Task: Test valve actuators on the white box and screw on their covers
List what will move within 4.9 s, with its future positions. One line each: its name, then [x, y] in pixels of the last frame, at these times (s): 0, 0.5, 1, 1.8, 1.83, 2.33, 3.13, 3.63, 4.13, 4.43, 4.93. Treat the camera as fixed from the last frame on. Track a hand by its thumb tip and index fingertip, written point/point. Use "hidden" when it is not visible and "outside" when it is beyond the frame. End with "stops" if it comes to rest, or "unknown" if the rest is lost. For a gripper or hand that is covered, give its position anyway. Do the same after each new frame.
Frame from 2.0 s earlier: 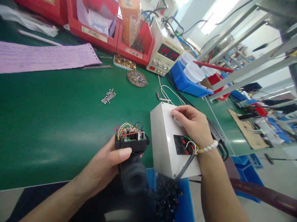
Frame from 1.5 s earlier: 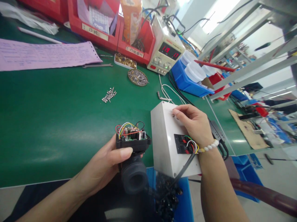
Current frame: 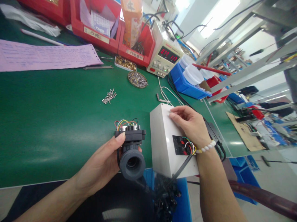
black valve actuator with grey pipe fitting: [130, 150] [130, 153] [130, 154] [132, 158] [132, 158] [129, 151] [129, 152] [132, 157] [136, 163] [139, 166] [139, 166]
black test cable with connector: [175, 177] [174, 177] [174, 177] [175, 178] [175, 178] [173, 176] [173, 175] [178, 175] [183, 175] stops
left hand: [128, 133]/[138, 137] [127, 136]/[137, 139] [126, 137]/[136, 139] [131, 143]/[140, 142] [131, 143]/[140, 142] [126, 133]/[137, 138] [124, 133]/[138, 138] unknown
right hand: [169, 114]/[169, 111] [175, 108]/[171, 112] [176, 108]/[172, 112] [175, 108]/[171, 112] [175, 108]/[171, 112] [177, 106]/[172, 115] [176, 106]/[172, 116] [178, 106]/[173, 116] [176, 108]/[172, 115] [172, 113]/[170, 113] [169, 115]/[169, 112]

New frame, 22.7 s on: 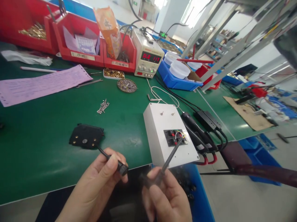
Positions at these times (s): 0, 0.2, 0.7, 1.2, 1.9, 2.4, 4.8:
flat black actuator with circuit board and lead: [87, 136] [92, 139] [93, 141] [91, 143] [90, 142] [89, 141] [103, 156]
black test cable with connector: [167, 163] [165, 164] [163, 165] [162, 162] [162, 164] [160, 162] [161, 169]
left hand: [117, 154]/[119, 167] [128, 157]/[126, 170] [132, 161]/[130, 172] [130, 163]/[132, 169] [126, 156]/[127, 173] [130, 155]/[126, 172] [90, 166]/[88, 161]
right hand: [149, 184]/[144, 181] [148, 182]/[143, 180] [148, 181]/[144, 181] [148, 178]/[144, 177] [147, 180]/[142, 175] [144, 176]/[141, 172] [179, 128]/[168, 114]

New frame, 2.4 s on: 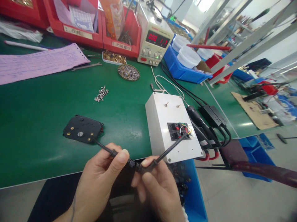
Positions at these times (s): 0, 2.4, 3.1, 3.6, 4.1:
flat black actuator with circuit board and lead: [83, 129] [98, 147] [113, 165] stops
black test cable with connector: [162, 157] [166, 166] [160, 146] [157, 147] [162, 155]
left hand: [130, 147]/[124, 165] [85, 157]/[81, 152] [120, 184]/[102, 139] [121, 189]/[96, 143] [109, 190]/[103, 174]
right hand: [145, 171]/[141, 166] [192, 119]/[177, 103] [130, 179]/[123, 140] [130, 164]/[117, 144] [133, 165]/[112, 143]

